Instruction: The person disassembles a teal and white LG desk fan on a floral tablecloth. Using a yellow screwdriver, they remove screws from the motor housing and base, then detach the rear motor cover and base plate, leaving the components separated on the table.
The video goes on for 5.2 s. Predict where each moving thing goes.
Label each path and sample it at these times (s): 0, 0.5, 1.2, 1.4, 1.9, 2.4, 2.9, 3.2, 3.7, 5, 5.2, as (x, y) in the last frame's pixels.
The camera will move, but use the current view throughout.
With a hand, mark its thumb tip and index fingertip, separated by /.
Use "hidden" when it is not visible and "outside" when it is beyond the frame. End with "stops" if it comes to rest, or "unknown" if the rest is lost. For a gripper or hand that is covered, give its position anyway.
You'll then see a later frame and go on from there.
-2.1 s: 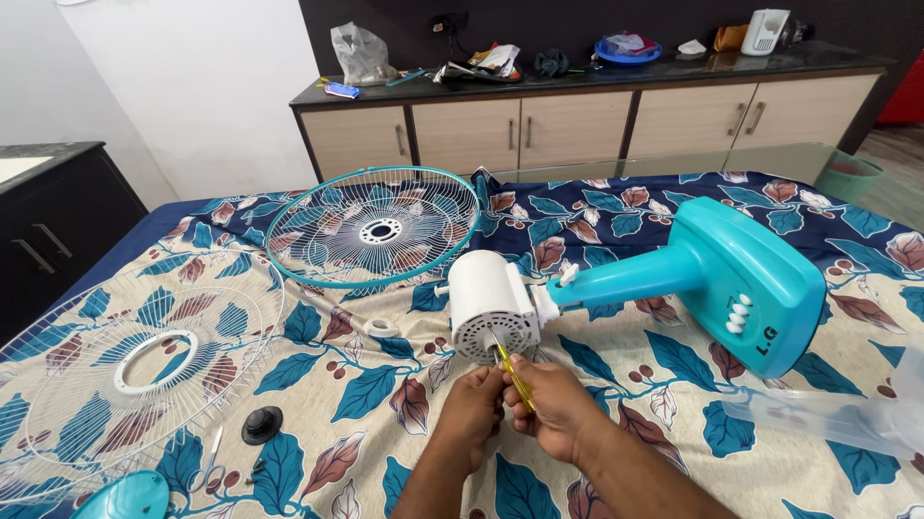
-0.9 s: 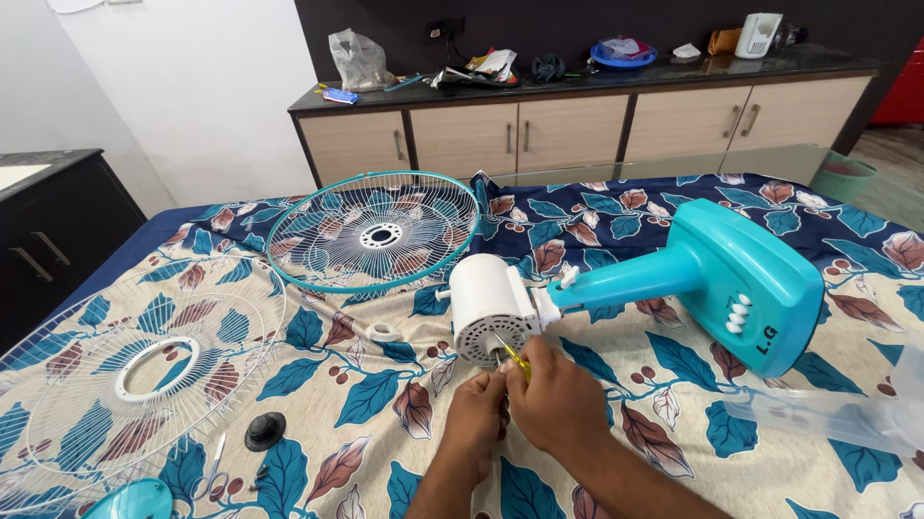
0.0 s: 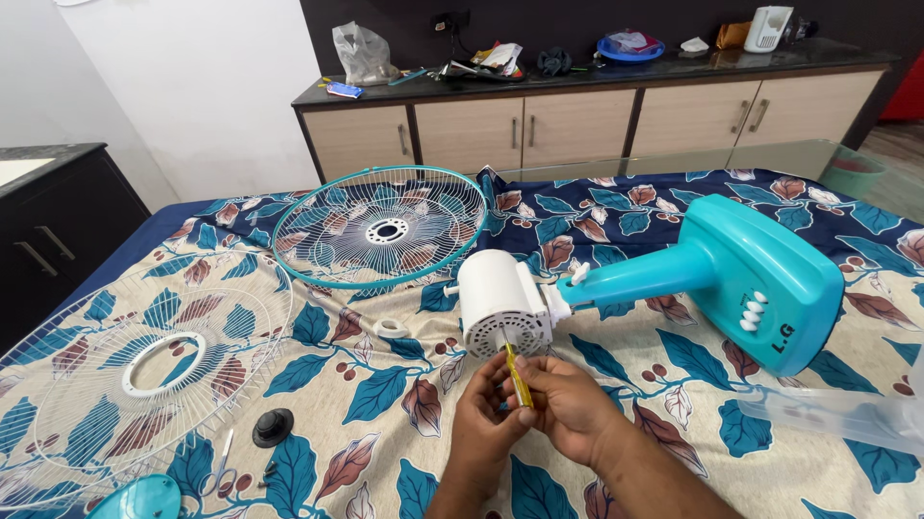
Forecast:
left hand: (533, 409)/(508, 353) (522, 398)/(493, 351) (508, 376)/(528, 377) (510, 376)/(529, 375) (499, 369)/(524, 379) (502, 366)/(514, 377) (518, 362)/(522, 381) (516, 354)/(518, 374) (497, 356)/(526, 374) (508, 365)/(529, 367) (509, 371)/(529, 372)
right hand: (525, 356)/(513, 370) (530, 377)/(500, 384) (517, 379)/(503, 387) (512, 381)/(502, 390) (510, 388)/(526, 392) (513, 389)/(537, 392) (518, 391)/(536, 387) (530, 372)/(522, 394) (532, 388)/(517, 395) (521, 374)/(514, 384) (513, 373)/(517, 382)

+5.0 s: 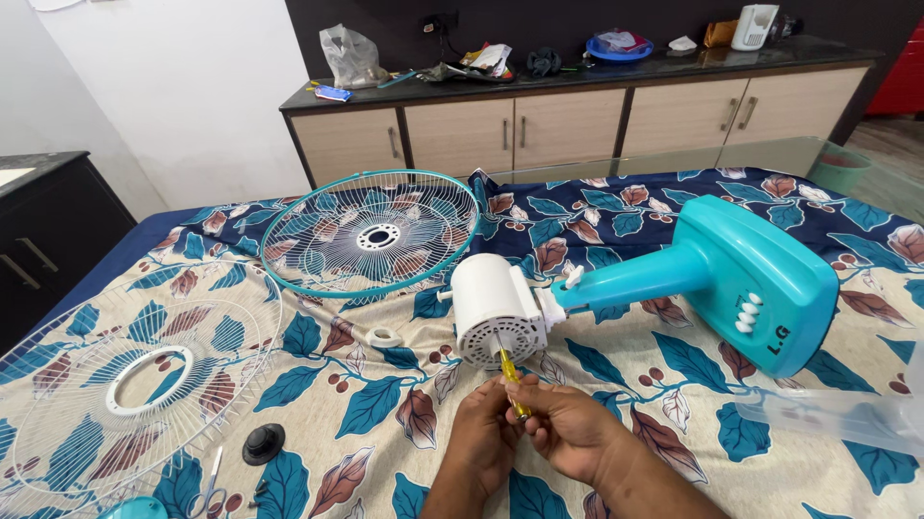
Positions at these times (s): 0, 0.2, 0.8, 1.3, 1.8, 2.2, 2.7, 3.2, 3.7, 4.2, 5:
left hand: (506, 376)/(527, 377) (507, 382)/(527, 382) (534, 414)/(535, 368) (534, 410)/(529, 373) (533, 410)/(523, 360) (539, 420)/(523, 362) (535, 413)/(527, 362) (530, 410)/(527, 363) (525, 406)/(521, 360) (531, 413)/(522, 362) (533, 417)/(522, 357)
right hand: (519, 384)/(512, 395) (511, 384)/(515, 393) (517, 366)/(514, 380) (533, 381)/(501, 395) (528, 387)/(515, 392) (522, 385)/(507, 392) (522, 384)/(507, 394) (522, 372)/(501, 387) (521, 381)/(509, 392) (519, 372)/(497, 384) (521, 376)/(512, 387)

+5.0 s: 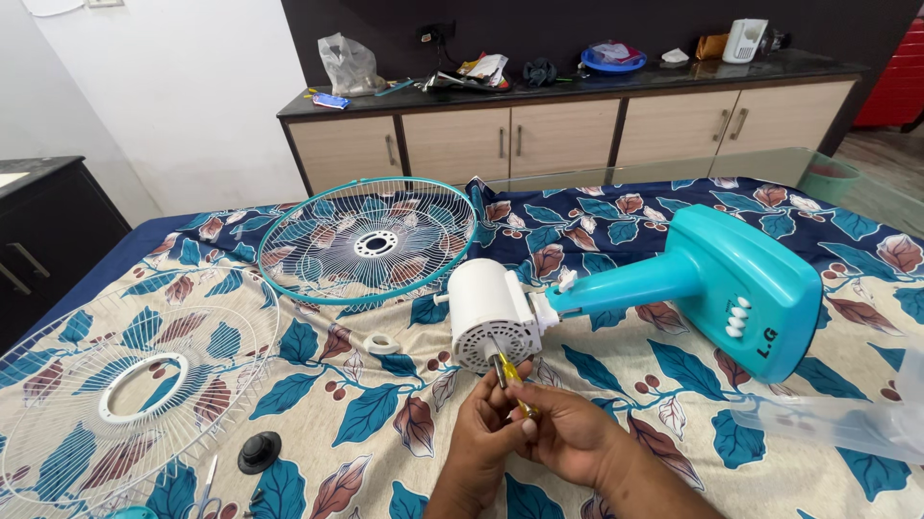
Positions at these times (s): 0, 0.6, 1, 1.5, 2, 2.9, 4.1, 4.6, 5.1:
yellow screwdriver: (511, 378) (512, 382) (514, 381) (512, 382) (518, 373) (508, 361) (562, 347) stops
left hand: (532, 423)/(521, 364) (530, 420)/(520, 365) (532, 419)/(524, 364) (528, 412)/(523, 364) (502, 380)/(511, 381) (502, 382)/(508, 389) (494, 352)/(488, 338) (501, 341)/(497, 338) (498, 338)/(492, 335)
right hand: (520, 383)/(511, 394) (523, 383)/(511, 398) (525, 387)/(510, 399) (525, 386)/(500, 395) (521, 376)/(519, 394) (511, 369)/(508, 394) (561, 355)/(569, 355) (560, 357)/(564, 360) (562, 356)/(565, 362)

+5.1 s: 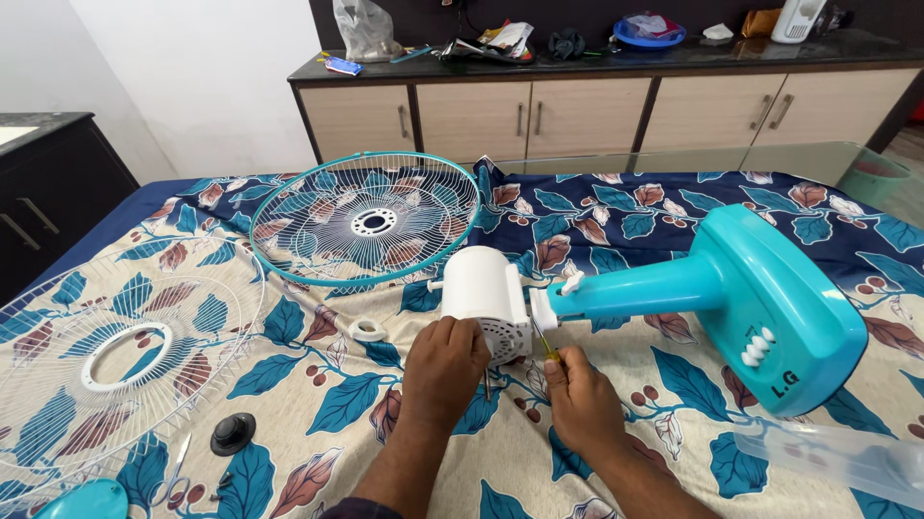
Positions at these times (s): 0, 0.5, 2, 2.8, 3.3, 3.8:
yellow screwdriver: (552, 355) (550, 355) (298, 440) (285, 437) stops
left hand: (479, 338)/(473, 335) (466, 361)/(460, 355) outside outside (426, 389)/(403, 353) (499, 330)/(501, 303)
right hand: (548, 361)/(553, 366) (547, 362)/(554, 366) (288, 461)/(291, 443) (445, 382)/(455, 370) (522, 351)/(545, 311) (516, 360)/(548, 301)

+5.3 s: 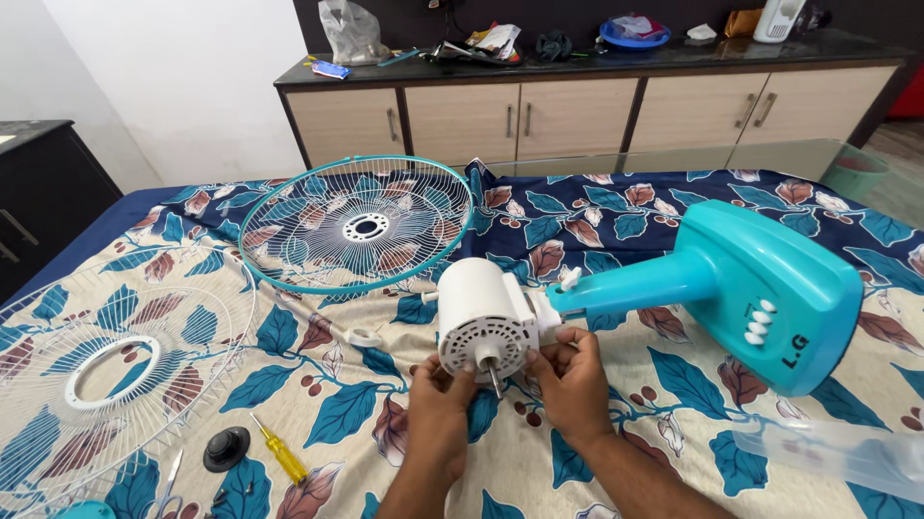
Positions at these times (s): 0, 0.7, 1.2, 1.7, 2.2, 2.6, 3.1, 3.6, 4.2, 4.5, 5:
white perforated motor cover: (485, 349) (485, 348) (487, 354) (481, 358) (489, 359) (488, 360) (494, 367) (497, 372) (498, 367) (494, 361) (491, 356)
left hand: (464, 366)/(455, 356) (457, 366)/(453, 370) (474, 373)/(457, 373) (469, 374)/(453, 375) (476, 377)/(456, 374) (466, 366)/(440, 361) (480, 368)/(449, 357) (484, 377)/(448, 367) (485, 402)/(454, 378) (490, 395)/(459, 383) (493, 376)/(457, 378)
right hand: (532, 354)/(554, 338) (505, 361)/(501, 360) (503, 365)/(505, 353) (504, 381)/(514, 371) (508, 377)/(526, 377) (505, 376)/(525, 369) (498, 384)/(525, 376) (504, 384)/(528, 374) (516, 375)/(535, 366) (519, 378)/(542, 359) (530, 361)/(534, 356)

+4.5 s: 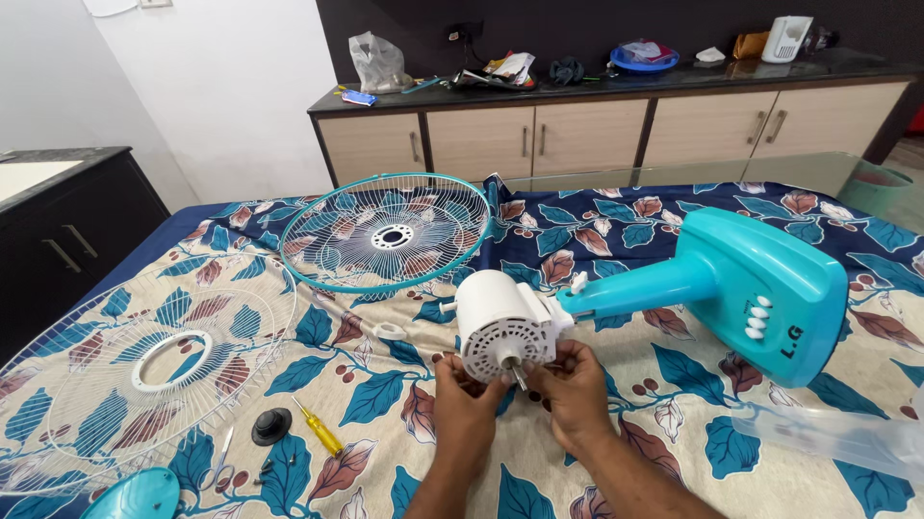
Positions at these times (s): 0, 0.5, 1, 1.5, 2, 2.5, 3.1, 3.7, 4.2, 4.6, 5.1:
white perforated motor cover: (508, 349) (505, 344) (502, 345) (509, 346) (514, 340) (514, 371) (524, 386) (553, 428) (492, 449) (356, 483) outside
left hand: (504, 376)/(476, 366) (507, 360)/(474, 363) (504, 364)/(470, 359) (508, 366)/(483, 362) (501, 368)/(473, 361) (456, 361)/(470, 353) (476, 381)/(467, 351) (467, 367)/(464, 360) (428, 375)/(448, 383) (314, 480)/(331, 460) outside
right hand: (530, 364)/(552, 348) (540, 349)/(545, 346) (531, 355)/(546, 355) (533, 356)/(546, 343) (534, 358)/(547, 341) (562, 351)/(547, 354) (563, 339)/(538, 349) (590, 373)/(573, 383) (525, 382)/(510, 397) (384, 426)/(382, 436) (316, 490)/(316, 438)

